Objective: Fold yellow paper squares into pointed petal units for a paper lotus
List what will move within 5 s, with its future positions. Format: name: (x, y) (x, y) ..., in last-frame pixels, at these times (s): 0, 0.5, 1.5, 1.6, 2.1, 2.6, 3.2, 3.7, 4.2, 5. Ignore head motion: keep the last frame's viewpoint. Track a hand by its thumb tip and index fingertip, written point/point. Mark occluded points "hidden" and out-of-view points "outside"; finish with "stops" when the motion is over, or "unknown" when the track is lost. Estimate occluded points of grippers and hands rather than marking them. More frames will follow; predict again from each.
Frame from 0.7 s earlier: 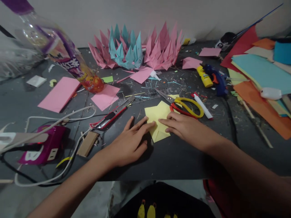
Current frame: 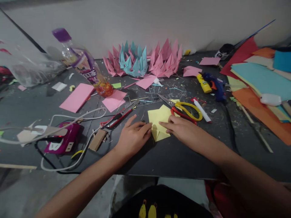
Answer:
folded yellow paper square: (159, 129) (160, 128) (164, 126) (164, 126) (164, 125) (163, 122) (168, 116) (164, 114) (163, 118) (164, 122)
left hand: (149, 129)/(151, 126) (157, 127)/(156, 127) (159, 125)/(160, 127) (157, 124)/(158, 126) (164, 123)/(166, 125) (158, 117)/(160, 119) (166, 120)/(167, 116) (162, 118)/(160, 111) (162, 119)/(165, 119) (162, 121)/(163, 111)
right hand: (165, 128)/(161, 129) (166, 130)/(161, 124) (170, 121)/(169, 127) (171, 121)/(170, 126) (168, 121)/(166, 124) (175, 112)/(168, 115) (173, 109)/(173, 113) (168, 116)/(170, 112) (167, 119)/(164, 112) (170, 116)/(165, 114)

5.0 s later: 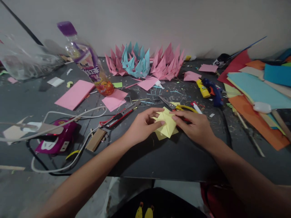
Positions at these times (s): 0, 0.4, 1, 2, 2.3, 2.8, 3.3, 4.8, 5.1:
folded yellow paper square: (166, 124) (167, 132) (165, 127) (168, 127) (167, 126) (168, 126) (164, 124) (167, 124) (168, 128)
left hand: (165, 123)/(165, 113) (164, 123)/(163, 124) (166, 120)/(167, 121) (158, 125)/(160, 127) (161, 121)/(162, 121) (162, 123)/(163, 124) (160, 114)/(164, 116) (154, 120)/(156, 122) (167, 125)/(167, 127)
right hand: (173, 118)/(167, 116) (169, 122)/(169, 121) (168, 123)/(169, 119) (175, 123)/(174, 128) (175, 122)/(174, 125) (175, 121)/(174, 124) (170, 120)/(171, 121) (178, 120)/(177, 125) (174, 122)/(172, 125)

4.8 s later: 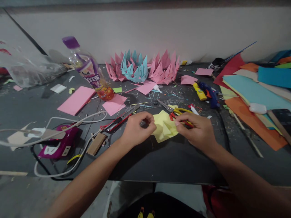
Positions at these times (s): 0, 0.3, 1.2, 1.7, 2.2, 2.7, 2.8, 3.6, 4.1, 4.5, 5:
folded yellow paper square: (165, 127) (165, 131) (164, 123) (166, 131) (166, 127) (164, 122) (164, 121) (164, 126) (166, 137) stops
left hand: (153, 123)/(154, 125) (165, 128)/(165, 130) (157, 118)/(157, 118) (161, 127)/(164, 129) (155, 122)/(159, 123) (156, 117)/(156, 120) (156, 116)/(156, 117) (161, 126)/(162, 117) (158, 132)/(157, 135) stops
right hand: (175, 123)/(174, 128) (171, 125)/(169, 128) (170, 120)/(172, 121) (167, 126)/(166, 129) (173, 123)/(172, 128) (175, 119)/(175, 119) (170, 123)/(170, 115) (170, 120)/(166, 121) (165, 128)/(164, 131) (167, 130)/(165, 133) (170, 132)/(164, 134)

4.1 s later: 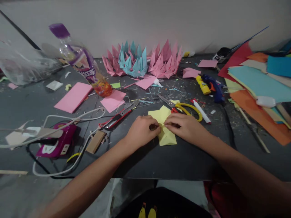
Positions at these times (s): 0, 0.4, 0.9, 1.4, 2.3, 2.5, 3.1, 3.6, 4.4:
right hand: (166, 124)/(164, 127) (168, 126)/(165, 130) (171, 129)/(165, 131) (170, 129)/(164, 129) (171, 128)/(163, 129) (170, 129)/(163, 129) (169, 130)/(163, 129) (166, 129)/(168, 128) (163, 132)/(165, 124)

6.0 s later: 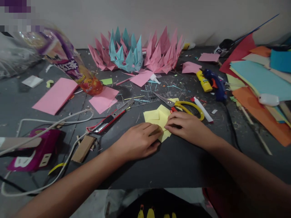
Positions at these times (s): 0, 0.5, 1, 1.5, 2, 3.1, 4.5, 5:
left hand: (159, 143)/(163, 135) (159, 143)/(162, 135) (160, 143)/(161, 135) (161, 145)/(163, 134) (160, 144)/(161, 135) (163, 149)/(163, 133) (166, 151)/(166, 133) (166, 152)/(165, 133)

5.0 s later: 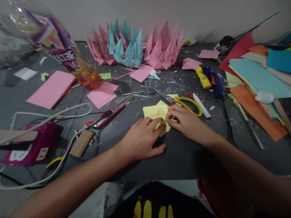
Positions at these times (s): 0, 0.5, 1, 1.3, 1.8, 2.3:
left hand: (164, 146)/(164, 128) (165, 146)/(164, 128) (164, 147)/(164, 126) (166, 148)/(164, 127) (170, 153)/(163, 128) (164, 151)/(160, 129)

